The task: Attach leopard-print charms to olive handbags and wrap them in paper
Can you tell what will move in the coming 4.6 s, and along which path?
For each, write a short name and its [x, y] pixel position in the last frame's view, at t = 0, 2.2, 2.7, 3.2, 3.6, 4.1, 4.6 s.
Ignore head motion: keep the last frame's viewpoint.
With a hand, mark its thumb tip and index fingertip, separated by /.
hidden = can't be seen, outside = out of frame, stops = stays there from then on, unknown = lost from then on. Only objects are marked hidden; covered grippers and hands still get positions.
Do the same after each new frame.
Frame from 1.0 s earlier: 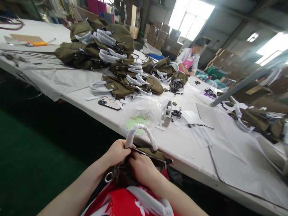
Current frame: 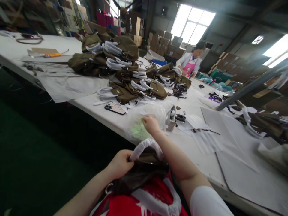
olive handbag with white-wrapped handles: [142, 171] hidden hidden [155, 182] [150, 179] [157, 177] [155, 175]

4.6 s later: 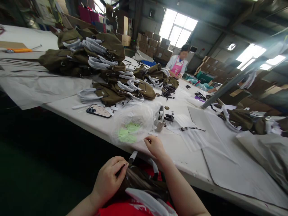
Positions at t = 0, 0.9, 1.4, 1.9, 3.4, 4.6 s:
olive handbag with white-wrapped handles: [142, 183] [136, 198] [131, 211] [124, 213] outside [157, 170]
right hand: [145, 141]/[144, 142] [127, 174]/[127, 169] [127, 185]/[124, 175] [123, 184]/[120, 176] [123, 188]/[119, 183] [178, 149]/[176, 148]

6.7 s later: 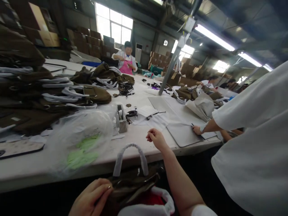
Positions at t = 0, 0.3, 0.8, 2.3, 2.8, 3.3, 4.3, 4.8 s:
olive handbag with white-wrapped handles: hidden [134, 186] [133, 165] [120, 173] [122, 175] [123, 177] [111, 175] [118, 172]
right hand: [149, 133]/[148, 135] [155, 134]/[153, 132] [145, 139]/[145, 141] [115, 170]/[114, 172] unknown

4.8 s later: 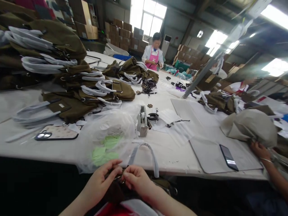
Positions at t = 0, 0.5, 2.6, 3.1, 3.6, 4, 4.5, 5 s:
olive handbag with white-wrapped handles: [137, 191] [129, 186] [155, 187] [144, 190] [133, 195] [137, 191] [137, 187] [137, 186]
coiled black strap with white tie: [153, 117] [153, 117] [157, 115] [151, 138] [139, 144] stops
left hand: [118, 168]/[122, 163] [116, 160]/[118, 155] [162, 118]/[157, 119] [145, 155]/[138, 160] [121, 170]/[124, 168] [123, 172]/[126, 169] [127, 160]/[127, 153] [133, 165]/[133, 171]
right hand: [123, 174]/[123, 180] [133, 165]/[131, 170] [141, 167]/[136, 173] [140, 184]/[138, 191] [131, 173]/[130, 180] [126, 171]/[127, 175] [133, 169]/[134, 165] [137, 167]/[136, 166]

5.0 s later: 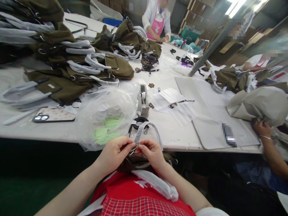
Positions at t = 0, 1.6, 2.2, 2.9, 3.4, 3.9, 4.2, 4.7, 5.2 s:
olive handbag with white-wrapped handles: [140, 162] [145, 161] [136, 159] [141, 161] [143, 164] [132, 161] [131, 159] [129, 161] [134, 152]
coiled black strap with white tie: [140, 125] hidden [141, 124] [142, 131] [139, 143] [135, 160] [136, 162] [136, 162] hidden
right hand: [139, 146]/[138, 145] [135, 144]/[135, 144] [152, 155]/[152, 154] [154, 173]/[150, 171] [142, 182]/[143, 178] [134, 179]/[135, 174] [135, 177]/[135, 173] [151, 161]/[148, 161] [173, 143]/[171, 144]

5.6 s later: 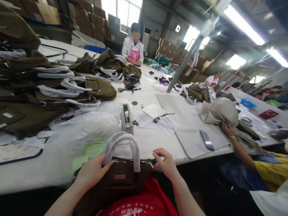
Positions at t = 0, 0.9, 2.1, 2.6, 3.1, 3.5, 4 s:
olive handbag with white-wrapped handles: [119, 180] [121, 173] [115, 183] [107, 182] [105, 182] [104, 186] [100, 187]
leopard-print charm with black chain: [156, 120] [154, 119] [146, 170] [137, 187] [133, 187] [133, 185] [123, 201]
left hand: [112, 159]/[109, 166] [112, 160]/[112, 164] [123, 174]/[129, 159] [137, 170]/[138, 174] [133, 168]/[131, 177] [133, 169]/[131, 178] [131, 173]/[131, 186]
right hand: [155, 154]/[153, 158] [154, 122]/[153, 120] [151, 160]/[152, 157] [140, 172]/[140, 170] [137, 176]/[136, 171] [138, 173]/[135, 165] [130, 188]/[129, 186]

